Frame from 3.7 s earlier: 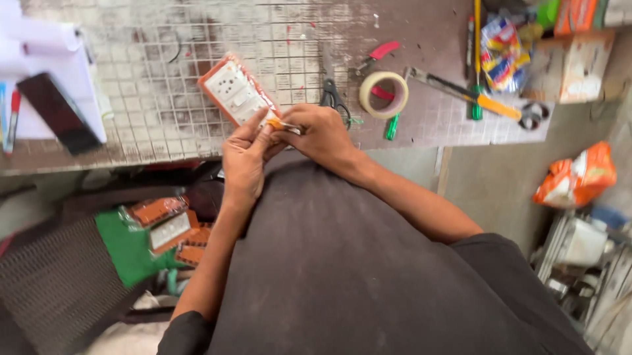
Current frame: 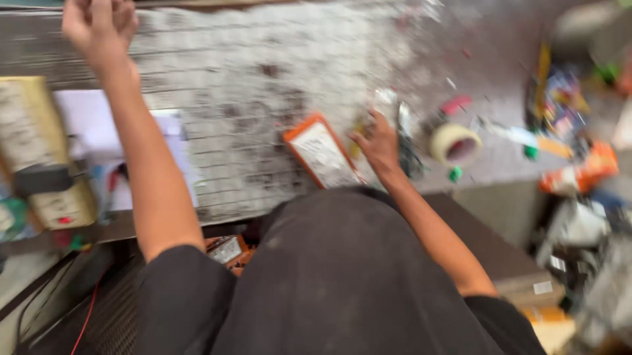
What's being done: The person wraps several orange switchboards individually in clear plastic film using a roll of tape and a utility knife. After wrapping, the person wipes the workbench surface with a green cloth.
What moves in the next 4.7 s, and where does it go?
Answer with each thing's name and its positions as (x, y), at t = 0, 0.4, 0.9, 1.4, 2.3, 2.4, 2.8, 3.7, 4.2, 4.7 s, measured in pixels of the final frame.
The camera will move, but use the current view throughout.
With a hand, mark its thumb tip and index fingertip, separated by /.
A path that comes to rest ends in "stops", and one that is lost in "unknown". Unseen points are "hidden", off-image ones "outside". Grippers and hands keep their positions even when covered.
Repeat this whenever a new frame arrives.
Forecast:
roll of clear tape: (455, 146) (455, 146) (453, 181) (455, 242) (458, 291) (462, 294) (453, 290) (408, 277) (402, 268) (402, 274)
small yellow screwdriver: (355, 143) (369, 138) stops
left hand: (121, 3)/(118, 5) (327, 160)/(323, 156) (448, 236)/(434, 178) (481, 306)/(489, 267) (469, 336)/(469, 320) (472, 338)/(467, 324) (495, 337)/(481, 310) (475, 286)/(427, 283) (460, 272)/(415, 271) (452, 273)/(422, 271)
right hand: (354, 135)/(369, 115) (448, 174)/(459, 160) (478, 213)/(472, 203) (506, 280)/(479, 258) (503, 295)/(489, 296) (504, 298)/(493, 298) (509, 310)/(490, 293) (462, 292)/(467, 296) (462, 306)/(474, 304) (438, 294)/(446, 293)

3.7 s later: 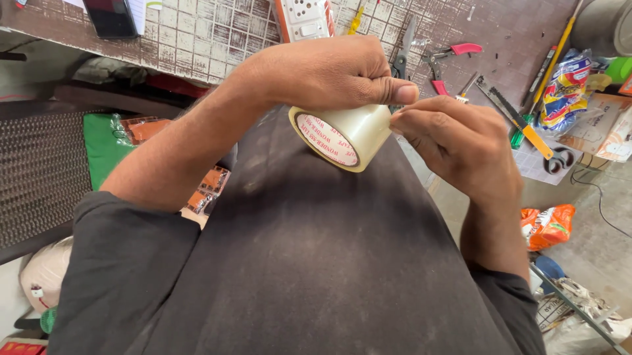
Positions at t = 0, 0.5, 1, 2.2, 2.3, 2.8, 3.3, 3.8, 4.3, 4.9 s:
roll of clear tape: (341, 133) (338, 130) (333, 133) (303, 93) (298, 92) outside outside outside outside outside
left hand: (413, 95)/(359, 114) (401, 87)/(351, 110) (391, 75)/(358, 110) (294, 15)/(306, 67) (279, 19)/(302, 68) outside outside outside outside outside
right hand: (395, 127)/(400, 117) (390, 149)/(405, 123) (367, 124)/(376, 112) (346, 56)/(335, 50) (342, 47)/(337, 45) outside (342, 20)/(336, 22) (335, 34)/(329, 36) outside outside/(316, 12)

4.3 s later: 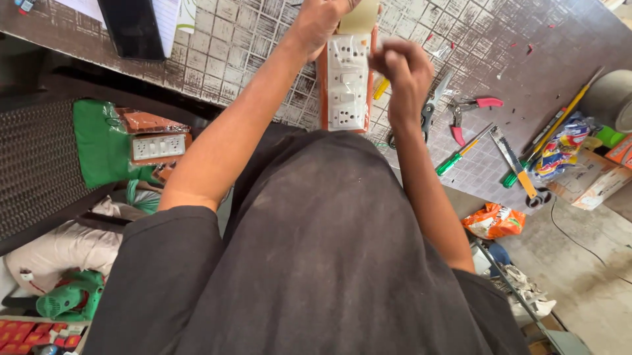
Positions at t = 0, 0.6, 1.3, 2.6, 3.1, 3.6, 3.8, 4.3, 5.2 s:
orange switchboard with white face in clear wrap: (347, 81) (347, 81) (357, 94) (385, 197) (403, 218) (401, 213) (405, 213) (392, 213) (398, 210)
roll of clear tape: (359, 14) (364, 11) outside (416, 224) (414, 169) (402, 157) (400, 159) (400, 170) (408, 159)
left hand: outside outside (361, 64)/(336, 13) (370, 210)/(386, 202) (380, 218)/(383, 198) (372, 223)/(405, 196) (366, 221)/(398, 203) (361, 233)/(396, 207) (385, 190)/(375, 169)
right hand: (389, 58)/(380, 53) (369, 51)/(350, 56) (368, 49)/(388, 39) (419, 198)/(430, 186) (414, 153)/(420, 140) (406, 142)/(409, 132) (406, 144)/(410, 134) (438, 173)/(439, 158) (419, 189)/(439, 184)

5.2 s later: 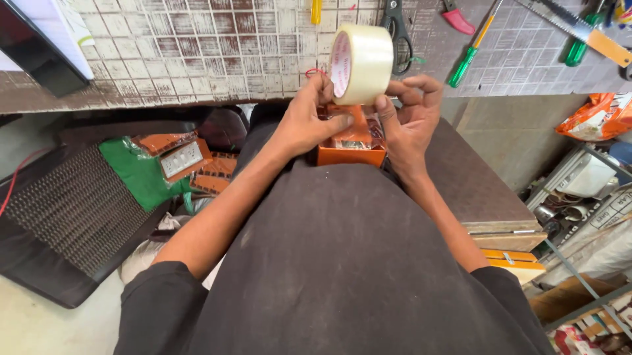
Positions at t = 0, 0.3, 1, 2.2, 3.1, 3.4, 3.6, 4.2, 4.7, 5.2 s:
orange switchboard with white face in clear wrap: (352, 130) (351, 124) (355, 120) (347, 132) (345, 132) (343, 125) (343, 121) (348, 117) (422, 25) (441, 10)
roll of clear tape: (360, 64) (359, 55) (346, 49) (343, 48) (350, 48) (325, 34) (313, 28) (268, 8) outside (291, 115)
large black-handled scissors: (396, 32) (396, 32) (446, 110) (435, 101) (401, 96) (398, 101) (428, 81) (410, 84) stops
left hand: (347, 114)/(326, 93) (341, 105)/(321, 99) (339, 107)/(350, 84) (337, 114)/(358, 85) (338, 117)/(361, 91) (333, 120)/(342, 65) (331, 115)/(332, 56) (285, 53)/(275, 47) (265, 27)/(236, 7) (307, 19)/outside
right hand: (379, 95)/(404, 78) (391, 50)/(406, 37) (465, 133)/(439, 100) (461, 118)/(439, 91) (421, 120)/(396, 90) (418, 121)/(393, 98) (428, 108)/(410, 76) (373, 130)/(363, 88) (463, 32)/(449, 21) (496, 21)/outside

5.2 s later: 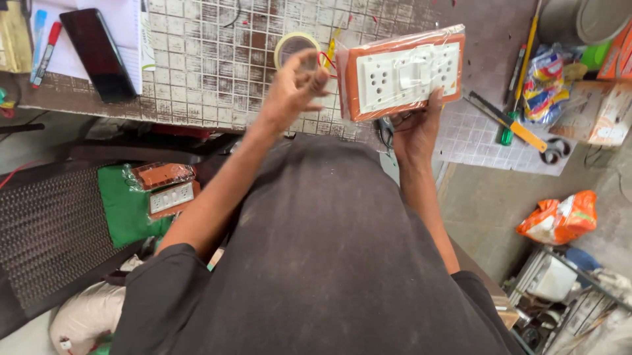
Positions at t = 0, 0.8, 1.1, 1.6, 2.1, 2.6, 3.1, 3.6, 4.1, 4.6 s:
orange switchboard with white face in clear wrap: (405, 74) (197, 215) (172, 260) (149, 233) (182, 204) stops
roll of clear tape: (297, 53) (297, 53) (297, 53) (298, 102) (451, 99) (573, 59) outside stops
large black-handled scissors: (385, 130) (385, 130) (385, 130) (385, 130) (385, 130) (385, 130) (385, 130) (385, 130) (422, 124) (469, 186)
small yellow screwdriver: (331, 47) (331, 47) (331, 47) (331, 47) (331, 47) (331, 47) (366, 22) (332, 108) (262, 173) hidden
green-handled screwdriver with orange shaft: (425, 102) (425, 102) (425, 102) (425, 102) (425, 102) (425, 102) (566, 113) (348, 125) (268, 176) hidden
left hand: (323, 71)/(315, 55) (212, 233)/(203, 235) (181, 265)/(185, 271) (164, 251)/(177, 249) (218, 155)/(200, 158) (317, 106)/(312, 101) (362, 24)/(359, 4) (331, 95)/(338, 99) (270, 157)/(272, 166) (296, 117)/(307, 110)
right hand: (442, 93)/(422, 79) (269, 196)/(265, 183) (283, 217)/(281, 207) (313, 123)/(327, 100) (447, 123)/(450, 121) (613, 74)/(627, 76) (490, 108)/(496, 111) (372, 121)/(378, 107) (419, 131)/(428, 123) (481, 181)/(468, 173)

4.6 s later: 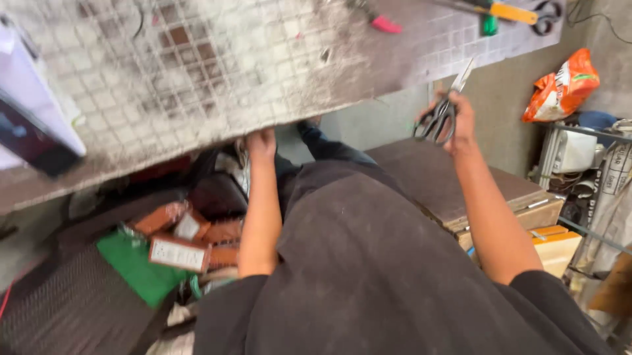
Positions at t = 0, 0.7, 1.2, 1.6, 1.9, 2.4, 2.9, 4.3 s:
large black-handled scissors: (444, 108) outside outside stops
pink-handled cutting pliers: (375, 16) (375, 16) outside (324, 106) (310, 98) hidden hidden hidden
hacksaw blade with orange handle: (489, 9) (489, 9) (489, 9) (489, 9) (489, 9) (489, 9) (489, 9) (443, 16)
left hand: (247, 119)/(254, 107) (212, 94)/(215, 81) (221, 86)/(223, 73) (223, 98)/(219, 86) (247, 70)/(242, 59) (220, 103)/(218, 95) (219, 100)/(217, 92) (271, 140)/(254, 135)
right hand: (453, 98)/(437, 96) outside (391, 23)/outside (346, 133)/(341, 124) (306, 117)/(302, 110) (277, 126)/(269, 117) (278, 114)/(277, 99) (477, 9)/outside

